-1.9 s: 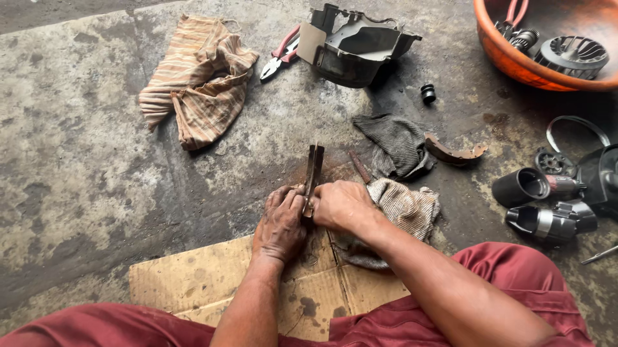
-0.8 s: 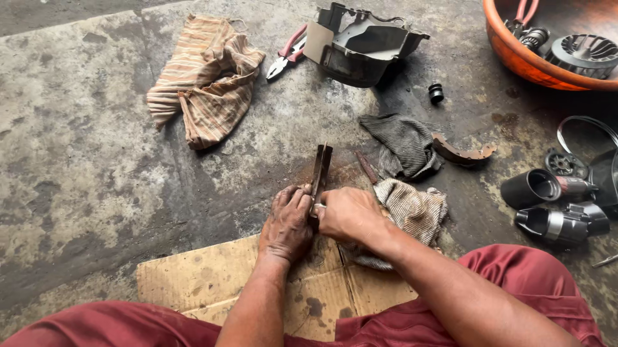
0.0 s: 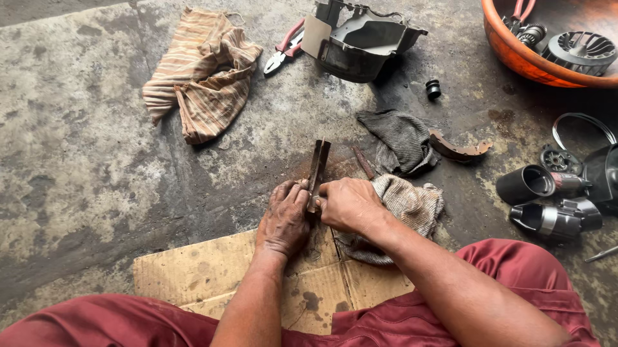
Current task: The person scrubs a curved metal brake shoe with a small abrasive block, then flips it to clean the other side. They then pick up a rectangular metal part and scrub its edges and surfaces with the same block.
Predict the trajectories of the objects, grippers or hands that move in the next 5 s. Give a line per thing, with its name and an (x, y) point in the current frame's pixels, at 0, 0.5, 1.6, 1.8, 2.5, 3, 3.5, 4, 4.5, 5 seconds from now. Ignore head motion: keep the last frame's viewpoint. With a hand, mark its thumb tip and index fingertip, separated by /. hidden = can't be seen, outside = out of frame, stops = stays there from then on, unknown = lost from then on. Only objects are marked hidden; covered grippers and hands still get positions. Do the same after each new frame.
right hand: (316, 202)/(318, 196) (320, 200)/(324, 192) (319, 200)/(320, 194) (320, 200)/(321, 193) (322, 202)/(325, 198) (321, 197)/(323, 200) (316, 198)/(324, 200) (323, 190)/(329, 189) (320, 191)/(320, 182) (320, 185)/(320, 187)

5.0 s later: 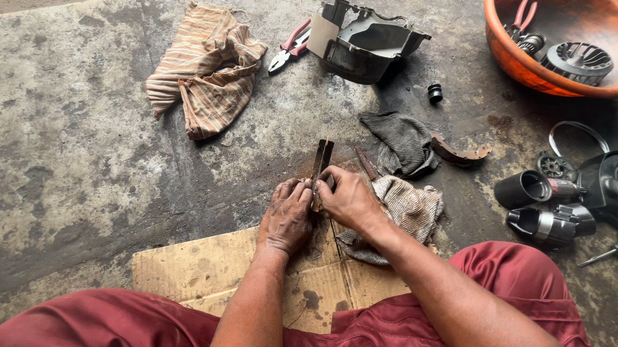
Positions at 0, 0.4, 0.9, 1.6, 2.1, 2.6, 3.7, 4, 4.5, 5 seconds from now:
right hand: (324, 186)/(323, 188) (323, 191)/(324, 194) (326, 197)/(328, 193) (333, 189)/(328, 193) (338, 189)/(337, 194) (331, 186)/(332, 182) (339, 193)/(339, 195) (340, 191)/(341, 192) (342, 195)/(340, 201) (339, 196)/(338, 203)

